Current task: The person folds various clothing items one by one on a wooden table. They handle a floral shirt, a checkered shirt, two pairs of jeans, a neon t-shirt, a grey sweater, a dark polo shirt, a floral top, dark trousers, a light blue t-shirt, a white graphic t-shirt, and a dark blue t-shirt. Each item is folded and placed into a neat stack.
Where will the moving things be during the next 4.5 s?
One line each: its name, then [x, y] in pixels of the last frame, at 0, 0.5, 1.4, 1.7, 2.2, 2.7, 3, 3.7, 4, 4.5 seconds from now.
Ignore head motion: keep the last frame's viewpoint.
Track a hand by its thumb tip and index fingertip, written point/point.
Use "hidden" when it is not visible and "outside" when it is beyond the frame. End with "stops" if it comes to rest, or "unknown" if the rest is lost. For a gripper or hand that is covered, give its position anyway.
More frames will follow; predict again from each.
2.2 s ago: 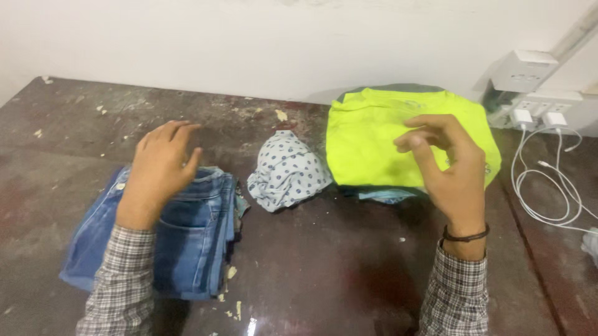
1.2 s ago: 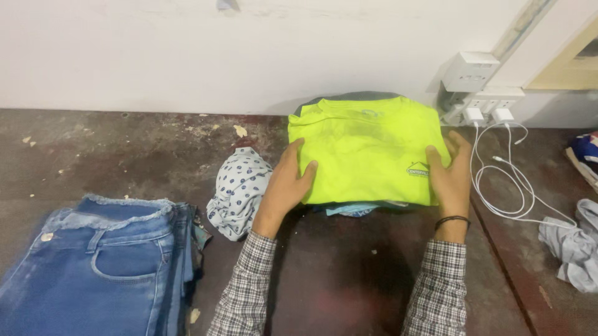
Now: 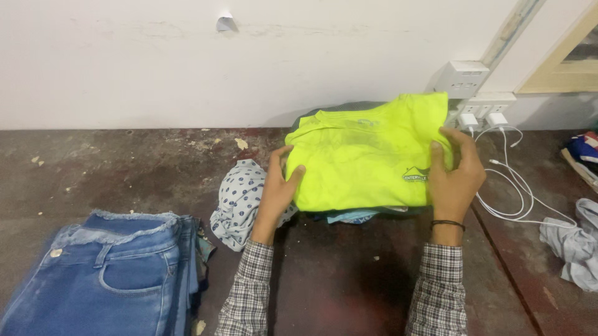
neon yellow t-shirt: [366, 157] [366, 160] [370, 178] [366, 177] [346, 189] [342, 194] [331, 192] [184, 229] [154, 238] [159, 260]
left hand: [303, 167]/[292, 145] [314, 171]/[291, 141] [307, 182]/[293, 160] [298, 189]/[296, 176] [273, 198]/[283, 187] [246, 177]/[251, 153] [229, 173]/[239, 142] outside outside outside
right hand: [436, 144]/[445, 130] [422, 156]/[444, 143] [422, 165]/[438, 139] [418, 161]/[433, 115] [371, 169]/[382, 112] [379, 178]/[392, 115] [372, 177]/[386, 111] [217, 250]/[227, 175] [180, 241]/[189, 188] [195, 239]/[201, 192]

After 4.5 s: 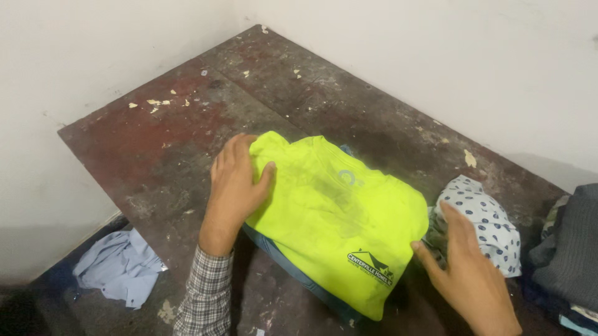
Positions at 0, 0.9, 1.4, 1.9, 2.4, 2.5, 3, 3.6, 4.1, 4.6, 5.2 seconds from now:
neon yellow t-shirt: [335, 217] [303, 217] [289, 201] [289, 182] stops
grey striped V-neck sweater: [572, 247] [572, 247] [572, 247] [572, 247] [572, 247] [572, 247] outside outside [582, 288] [576, 283] [570, 283]
left hand: [270, 164]/[251, 135] [309, 173]/[304, 149] [345, 170]/[341, 141] outside outside outside outside outside outside [593, 261]/[555, 215] outside/[595, 220]
right hand: [416, 242]/[448, 202] [338, 243]/[339, 207] [480, 294]/[475, 264] outside outside outside outside outside outside outside outside

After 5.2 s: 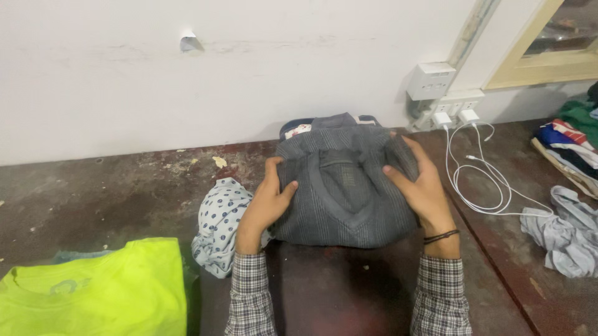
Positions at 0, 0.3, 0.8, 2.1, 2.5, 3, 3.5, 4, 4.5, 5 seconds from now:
grey striped V-neck sweater: [348, 187] [350, 182] [337, 186] [101, 312] [122, 318] [100, 303] [123, 302] [108, 319] [101, 320] [104, 311]
left hand: [295, 182]/[280, 159] [289, 171]/[274, 139] [235, 193]/[258, 151] outside outside outside outside [58, 264]/[55, 248] [55, 268]/[55, 254] [50, 270]/[47, 255]
right hand: [384, 170]/[392, 137] [395, 160]/[405, 127] [402, 173]/[412, 138] [171, 297]/[178, 249] [172, 288]/[177, 256] [178, 245]/[183, 228] [172, 257]/[180, 221] outside/[75, 306] outside/[95, 314] [260, 214]/[248, 197]

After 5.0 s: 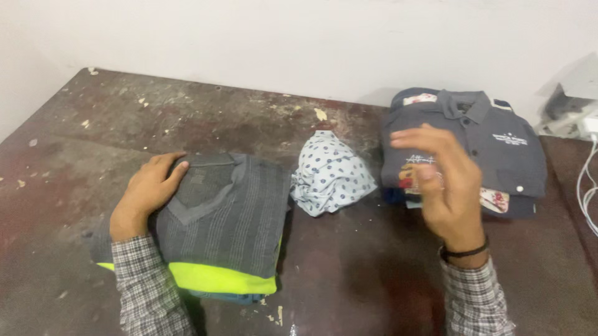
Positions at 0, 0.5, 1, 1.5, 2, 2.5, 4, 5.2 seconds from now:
grey striped V-neck sweater: [210, 213] [241, 194] stops
dark grey collared shirt with printed logos: [477, 149] [477, 149] [477, 149] [477, 149] [478, 136] [476, 141] [478, 166] [423, 156]
left hand: [186, 165]/[182, 153] [420, 223]/[434, 176] [489, 189]/[497, 146] [477, 189]/[487, 158] [487, 150]/[489, 137] [471, 124]/[476, 116] [428, 173]/[411, 122] [334, 126]/[298, 55]
right hand: [425, 158]/[398, 142] [476, 150]/[484, 129] [493, 151]/[493, 135] [550, 152]/[545, 146] [577, 153]/[563, 157] [548, 145]/[488, 173] [508, 168]/[559, 121] [467, 161]/[479, 125]

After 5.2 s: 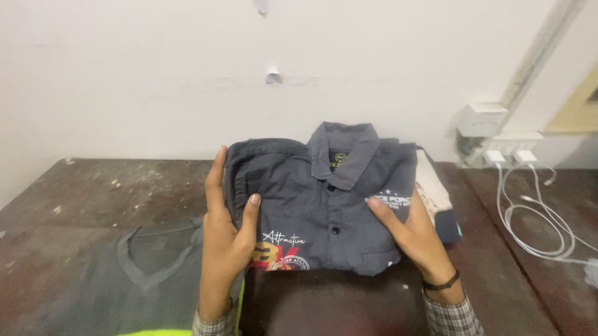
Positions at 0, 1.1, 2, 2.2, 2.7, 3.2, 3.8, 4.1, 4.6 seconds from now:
dark grey collared shirt with printed logos: [322, 205] [155, 245] [166, 288] [170, 286] [164, 285] [166, 283] [169, 272] stops
white and pink floral garment: [432, 187] [432, 187] [432, 187] [432, 187] [432, 187] [432, 187] [432, 187] [432, 187] [386, 189]
left hand: [255, 192]/[219, 147] [26, 252]/outside [157, 238]/[145, 228] [158, 241]/[149, 232] [170, 235]/[164, 227] [161, 237]/[157, 233] [266, 241]/[267, 212] [383, 200]/[381, 173] [357, 198]/[346, 180]
right hand: [374, 203]/[383, 173] [243, 247]/[246, 195] [156, 314]/[141, 278] [162, 312]/[146, 278] [165, 301]/[156, 265] [250, 225]/[247, 204] [418, 184]/[423, 173] [420, 193]/[417, 185] [429, 193]/[425, 186]

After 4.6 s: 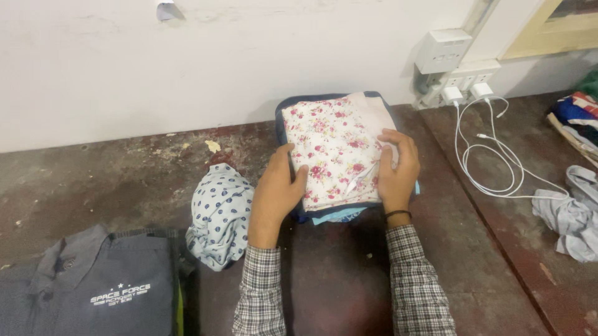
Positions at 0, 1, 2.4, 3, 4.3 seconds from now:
white and pink floral garment: [338, 151] [343, 145] [310, 176] [334, 178] [323, 174]
left hand: [305, 167]/[290, 145] [306, 153]/[299, 128] [254, 180]/[248, 117] [326, 184]/[304, 116] [268, 161]/[246, 116]
right hand: [387, 150]/[383, 142] [334, 183]/[351, 129] [367, 253]/[340, 189] [352, 171]/[373, 123] [354, 167]/[362, 129]

